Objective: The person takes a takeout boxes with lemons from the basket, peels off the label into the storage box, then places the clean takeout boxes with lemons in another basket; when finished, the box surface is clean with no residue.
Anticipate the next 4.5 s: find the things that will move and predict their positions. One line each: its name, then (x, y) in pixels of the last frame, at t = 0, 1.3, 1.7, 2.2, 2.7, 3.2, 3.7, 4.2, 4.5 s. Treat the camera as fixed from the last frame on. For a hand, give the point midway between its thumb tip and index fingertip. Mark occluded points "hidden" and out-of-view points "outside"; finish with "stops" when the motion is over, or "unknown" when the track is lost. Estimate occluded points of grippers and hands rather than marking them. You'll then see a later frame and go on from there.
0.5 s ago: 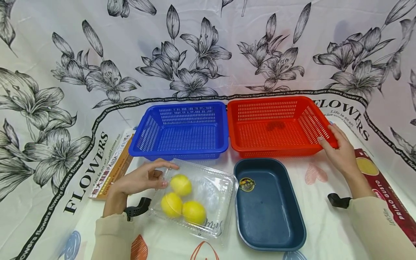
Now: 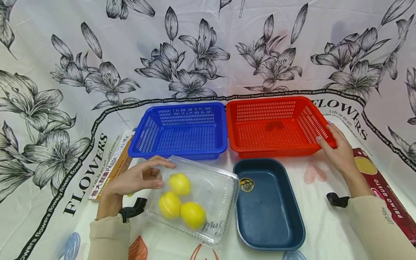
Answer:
clear plastic takeout box with lemons: (192, 199) (234, 142) (251, 126) (266, 116) (273, 116) (273, 116) (273, 118) stops
left hand: (163, 177) (203, 122) (219, 110) (235, 104) (244, 105) (247, 104) (250, 105) stops

